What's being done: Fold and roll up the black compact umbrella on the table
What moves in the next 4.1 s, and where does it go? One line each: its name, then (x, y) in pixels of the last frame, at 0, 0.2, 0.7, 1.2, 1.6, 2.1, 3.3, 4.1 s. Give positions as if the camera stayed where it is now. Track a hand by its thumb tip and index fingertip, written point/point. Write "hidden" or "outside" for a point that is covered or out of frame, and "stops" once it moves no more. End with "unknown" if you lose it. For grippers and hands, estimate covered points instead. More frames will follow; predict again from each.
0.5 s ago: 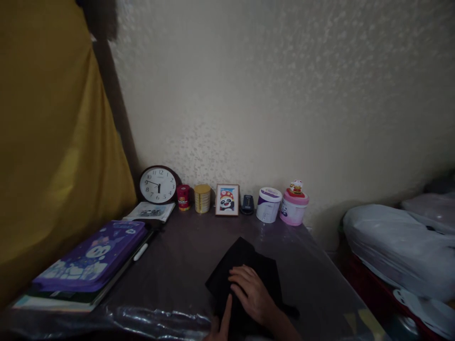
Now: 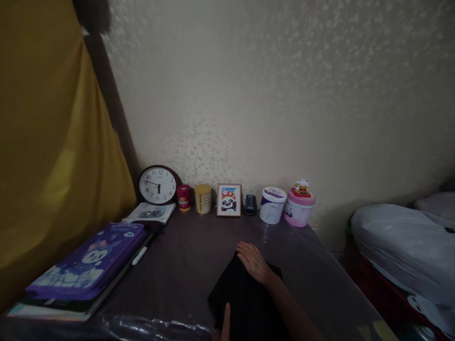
right hand: (240, 254)/(235, 250) (241, 247)/(237, 244) (274, 261)/(272, 254) (280, 302)/(280, 291) (259, 289)/(258, 273) (221, 286)/(223, 267) (234, 265)/(228, 264) (228, 298)/(220, 299)

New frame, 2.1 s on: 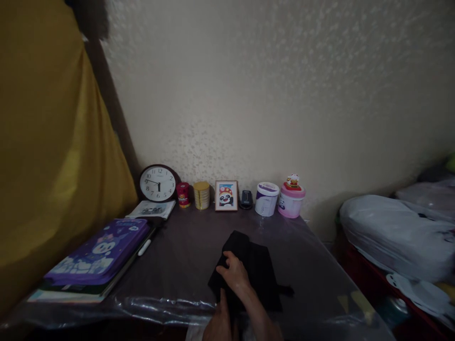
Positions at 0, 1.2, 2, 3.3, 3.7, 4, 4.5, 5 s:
left hand: (229, 324)/(222, 289) (229, 317)/(222, 282) (230, 316)/(224, 294) (230, 314)/(219, 287) (226, 312)/(219, 289) (239, 299)/(245, 287) (235, 298)/(241, 277) (233, 299)/(239, 277)
right hand: (220, 269)/(222, 254) (231, 251)/(226, 251) (226, 275)/(219, 277) (226, 253)/(231, 241) (221, 258)/(226, 245) (218, 260)/(217, 254) (231, 263)/(224, 265) (235, 235)/(229, 232)

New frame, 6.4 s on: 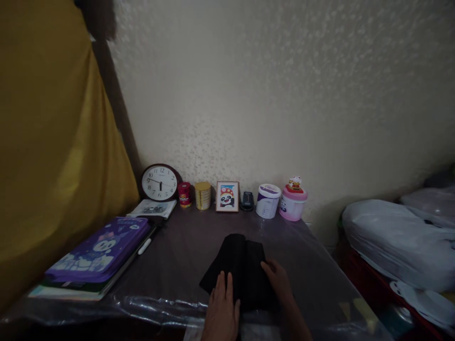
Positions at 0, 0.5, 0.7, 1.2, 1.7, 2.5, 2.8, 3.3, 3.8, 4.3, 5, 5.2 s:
left hand: (233, 299)/(230, 275) (229, 315)/(228, 276) (229, 311)/(227, 282) (230, 319)/(228, 290) (229, 318)/(228, 283) (225, 310)/(230, 287) (224, 306)/(237, 283) (223, 301)/(238, 283) (217, 306)/(234, 281) (220, 314)/(230, 278) stops
right hand: (263, 262)/(262, 263) (247, 247)/(247, 243) (234, 242)/(235, 238) (233, 242)/(227, 237) (233, 248)/(225, 251) (221, 249)/(216, 252) (225, 259)/(220, 261) (235, 241)/(229, 236) (239, 240)/(235, 235) (266, 267)/(262, 267) (252, 267)/(246, 263) (250, 262)/(242, 257)

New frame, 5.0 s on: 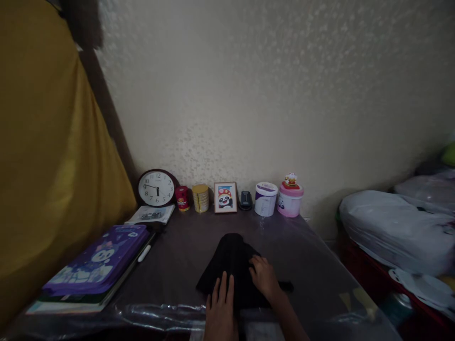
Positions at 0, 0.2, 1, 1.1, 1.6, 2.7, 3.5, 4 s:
left hand: (223, 318)/(231, 278) (224, 317)/(232, 278) (220, 321)/(232, 279) (219, 320)/(231, 279) (219, 317)/(231, 278) (224, 320)/(226, 286) (219, 317)/(222, 285) (219, 320)/(220, 284)
right hand: (253, 267)/(247, 264) (250, 262)/(243, 257) (274, 278)/(268, 276) (272, 276)/(267, 275) (263, 261)/(262, 268) (226, 244)/(226, 247) (227, 268)/(221, 269) (229, 244)/(224, 239)

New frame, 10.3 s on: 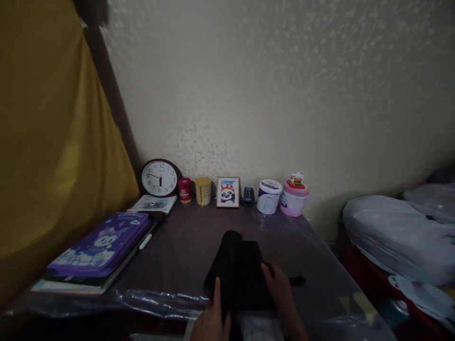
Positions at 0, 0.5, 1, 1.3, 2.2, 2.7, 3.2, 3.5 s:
left hand: (225, 311)/(216, 279) (224, 313)/(215, 279) (223, 314)/(216, 285) (223, 313)/(214, 288) (224, 313)/(214, 282) (224, 313)/(214, 282) (224, 317)/(220, 296) (224, 312)/(214, 287)
right hand: (265, 265)/(262, 263) (250, 252)/(247, 252) (221, 247)/(222, 241) (217, 251)/(217, 246) (226, 266)/(219, 263) (226, 237)/(223, 231) (218, 291)/(205, 294) (245, 268)/(238, 266)

